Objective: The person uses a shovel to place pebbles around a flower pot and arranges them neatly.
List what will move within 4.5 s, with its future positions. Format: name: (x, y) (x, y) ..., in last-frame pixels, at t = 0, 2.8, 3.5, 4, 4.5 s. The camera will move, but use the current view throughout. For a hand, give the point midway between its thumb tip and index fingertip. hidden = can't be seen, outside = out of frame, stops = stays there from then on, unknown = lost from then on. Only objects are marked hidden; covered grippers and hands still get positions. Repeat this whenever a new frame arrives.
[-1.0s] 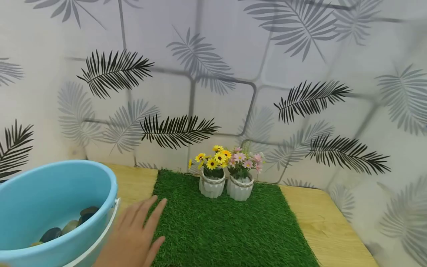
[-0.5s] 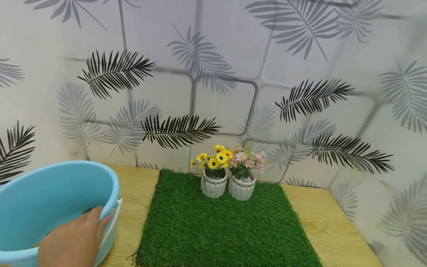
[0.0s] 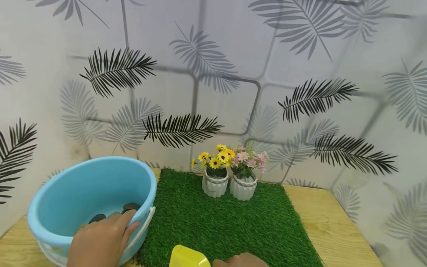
light blue plastic bucket: (93, 210) (228, 251) stops
yellow toy shovel: (192, 259) (232, 258) (211, 260) (210, 262) (211, 264)
right hand: outside (250, 240) (228, 245) (228, 244) unknown

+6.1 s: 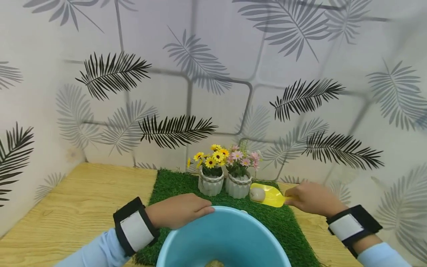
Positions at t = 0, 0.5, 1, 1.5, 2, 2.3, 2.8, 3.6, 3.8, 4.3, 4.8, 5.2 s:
yellow toy shovel: (272, 197) (269, 207) (269, 199) (275, 191) (274, 182) (267, 179) (244, 207) (217, 266) (220, 266) outside hidden hidden
pale gray pebble: (258, 194) (256, 205) (253, 207) stops
right hand: (280, 197) (275, 206) (279, 194) (283, 198) (277, 193) (275, 200) (262, 214) (237, 255) (242, 247) (239, 256) (239, 266) outside

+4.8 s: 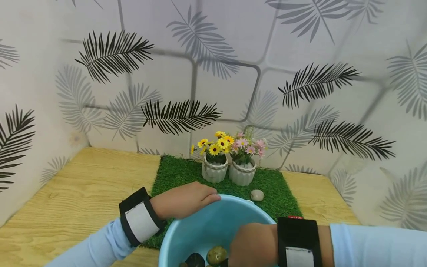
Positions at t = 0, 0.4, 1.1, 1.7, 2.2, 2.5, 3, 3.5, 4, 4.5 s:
yellow toy shovel: hidden hidden (225, 258) (219, 250) (227, 216) (234, 188) (245, 170) (242, 186) (239, 192) (240, 192)
oblong tan pebble: hidden hidden hidden (190, 259) (205, 222) (212, 189) (226, 167) (227, 183) (225, 190) (224, 190)
right hand: (243, 254) (240, 257) (232, 250) (240, 236) (249, 205) (254, 185) (256, 169) (250, 183) (248, 190) (250, 192)

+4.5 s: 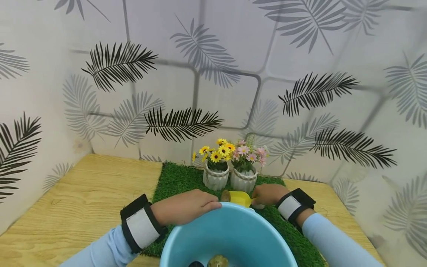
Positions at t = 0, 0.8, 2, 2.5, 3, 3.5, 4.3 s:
yellow toy shovel: (241, 199) (252, 192) (223, 254) (224, 266) (220, 266) outside (224, 264)
right hand: (251, 199) (265, 186) (248, 240) (242, 243) (236, 248) (242, 252) (240, 251)

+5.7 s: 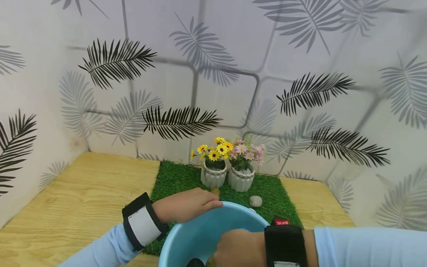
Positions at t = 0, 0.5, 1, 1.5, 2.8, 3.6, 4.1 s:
yellow toy shovel: hidden (221, 264) (223, 245) (262, 187) (285, 196) (294, 191) (276, 168)
dark gray pebble: hidden hidden (203, 259) (244, 187) (272, 195) stops
right hand: outside (228, 257) (248, 231) (274, 187) (292, 196) (303, 189) (289, 175)

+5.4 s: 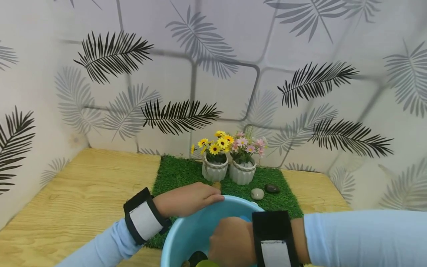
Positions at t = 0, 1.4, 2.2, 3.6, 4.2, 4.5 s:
yellow toy shovel: (207, 263) (225, 231) (273, 188) (292, 195) (291, 194) (292, 175)
rounded brown pebble: hidden (205, 241) (258, 184) (272, 210) stops
right hand: (224, 250) (251, 215) (282, 189) (305, 194) (305, 195) (305, 183)

